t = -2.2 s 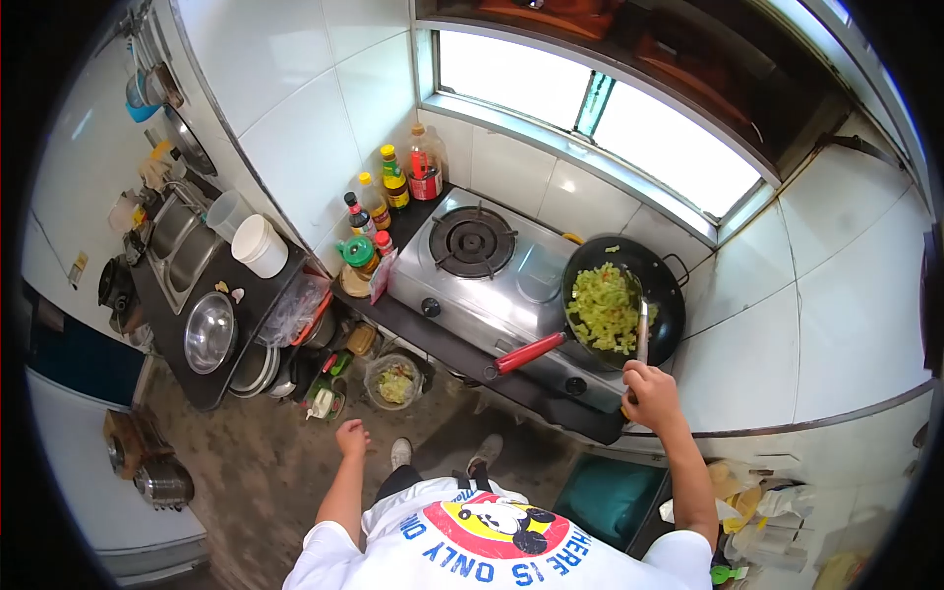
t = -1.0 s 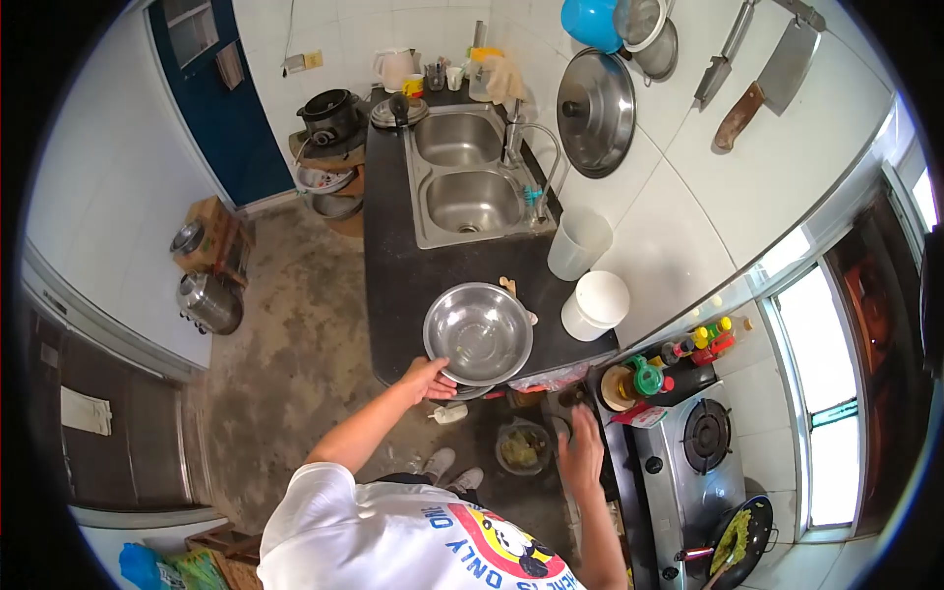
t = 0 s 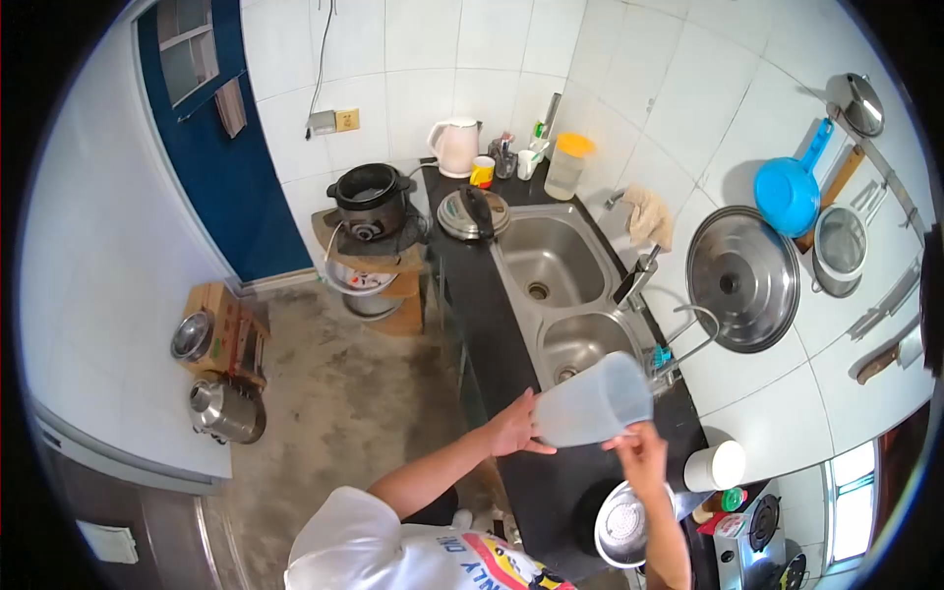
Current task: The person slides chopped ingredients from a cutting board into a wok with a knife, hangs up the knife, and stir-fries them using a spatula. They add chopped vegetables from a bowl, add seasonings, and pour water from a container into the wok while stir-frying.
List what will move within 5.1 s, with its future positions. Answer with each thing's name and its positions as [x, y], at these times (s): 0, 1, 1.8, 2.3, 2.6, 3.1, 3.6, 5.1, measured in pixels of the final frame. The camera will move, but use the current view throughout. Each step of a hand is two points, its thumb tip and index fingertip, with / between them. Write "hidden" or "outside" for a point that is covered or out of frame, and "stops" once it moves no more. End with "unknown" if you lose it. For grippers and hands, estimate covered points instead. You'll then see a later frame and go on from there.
translucent plastic jug: [593, 403] [577, 259] [600, 356] [713, 543] [732, 566] [764, 568] [778, 573] [777, 559]
left hand: [530, 391]/[554, 403] [549, 221]/[570, 235] [590, 294]/[617, 321] [729, 555]/[730, 575] [755, 567]/[754, 581] [794, 555]/[790, 573] [808, 570]/[802, 579] [800, 566]/[797, 570]
right hand: [615, 438]/[625, 431] [613, 310]/[618, 309] [652, 382]/[659, 388] outside outside unknown

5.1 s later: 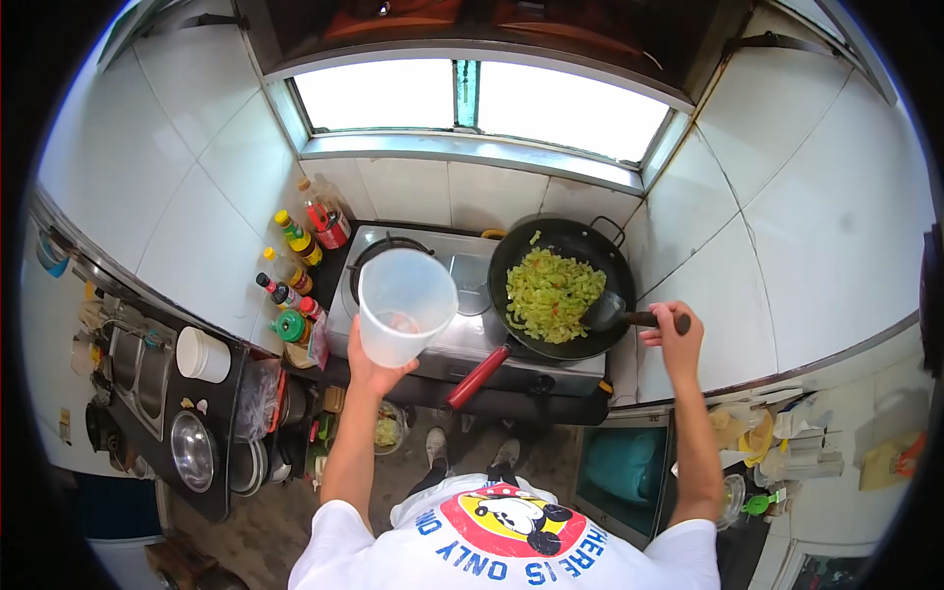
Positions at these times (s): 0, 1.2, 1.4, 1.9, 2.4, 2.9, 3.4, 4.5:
metal spatula with wooden handle: [631, 317] [561, 270] [581, 288] [574, 288] [618, 306] [561, 304] [553, 324] [609, 303]
translucent plastic jug: [404, 307] [379, 346] [381, 344] [375, 352] [381, 349] stops
left hand: [355, 315]/[394, 309] [344, 354]/[382, 345] [343, 354]/[384, 345] [341, 362]/[379, 351] [346, 360]/[385, 349] stops
right hand: [663, 305]/[656, 311] [582, 277]/[577, 279] [615, 283]/[609, 286] [582, 282]/[580, 285] [646, 319]/[641, 320] [594, 349]/[592, 344] [563, 389]/[558, 380] [635, 297]/[630, 299]

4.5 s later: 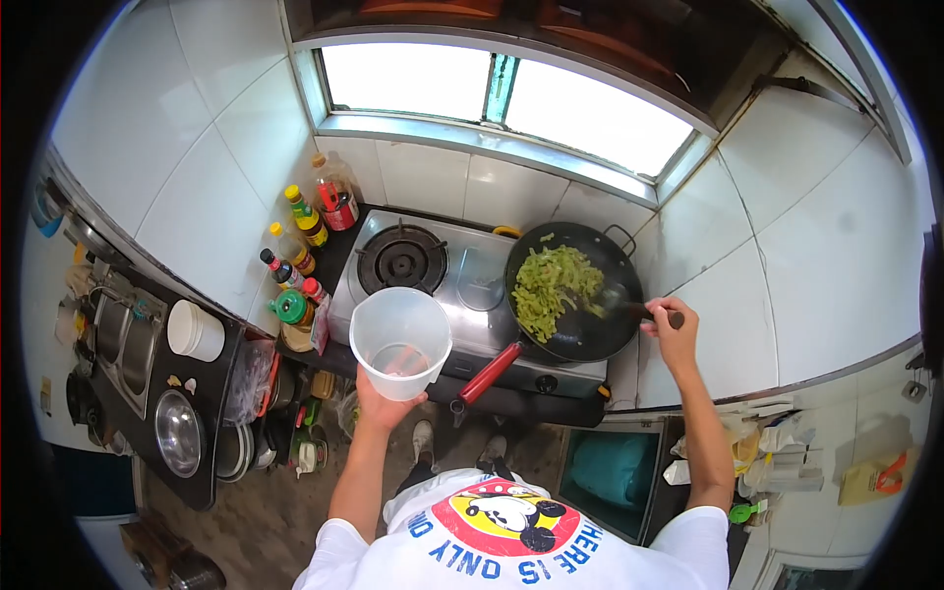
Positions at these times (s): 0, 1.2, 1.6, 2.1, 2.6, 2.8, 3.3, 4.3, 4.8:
metal spatula with wooden handle: [634, 310] [604, 275] [653, 323] [592, 298] [601, 299] [579, 278] [581, 261] [595, 290] [633, 318]
right hand: [656, 306]/[650, 308] [639, 255]/[629, 266] [675, 308]/[670, 313] [610, 328]/[611, 324] [640, 308]/[636, 305] [629, 270]/[621, 269] [635, 245]/[625, 245] [631, 279]/[623, 284] [664, 290]/[658, 300]

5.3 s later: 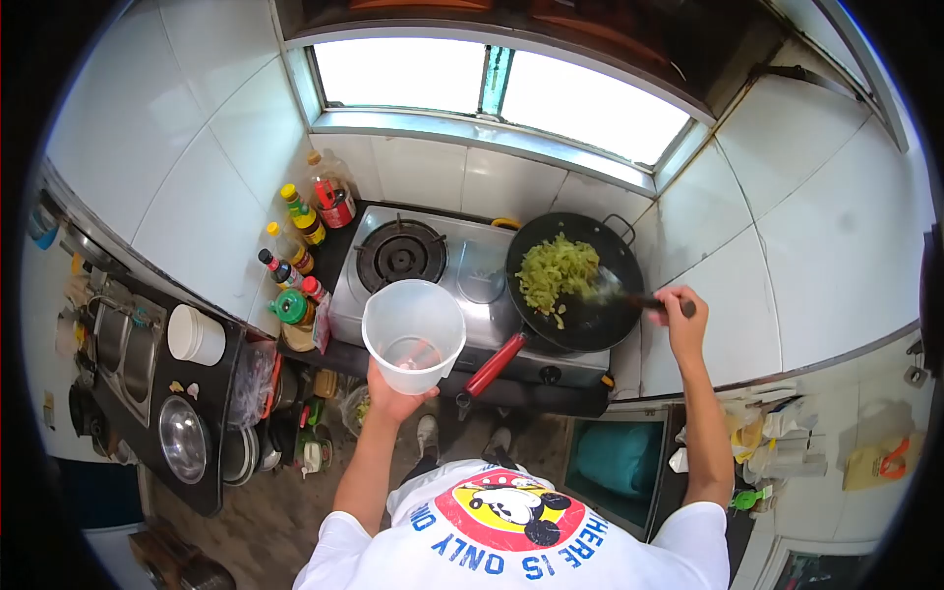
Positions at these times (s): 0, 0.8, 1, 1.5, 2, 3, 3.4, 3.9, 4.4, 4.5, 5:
metal spatula with wooden handle: [637, 301] [607, 301] [604, 313] [573, 319] [625, 302] [633, 324] [609, 263] [648, 304] [596, 317] [612, 301] [581, 339]
translucent plastic jug: [413, 336] [416, 345] [418, 342] [433, 340] [413, 342] [404, 349] [407, 349] [424, 342] [421, 351] [423, 348] [446, 332]
left hand: [376, 344]/[424, 339] [377, 353]/[427, 347] [380, 350]/[429, 345] [396, 346]/[445, 344] [376, 350]/[427, 344] [368, 358]/[419, 350] [372, 357]/[422, 351] [383, 350]/[431, 344] [384, 358]/[433, 352] [385, 356]/[435, 350] [400, 334]/[440, 332]
right hand: [666, 295]/[661, 296] [628, 342]/[628, 336] [592, 374]/[593, 362] [573, 384]/[570, 374] [656, 288]/[651, 291] [668, 285]/[660, 301] [636, 249]/[628, 256] [668, 297]/[663, 296] [626, 360]/[625, 355] [626, 354]/[626, 347] [578, 409]/[576, 402]

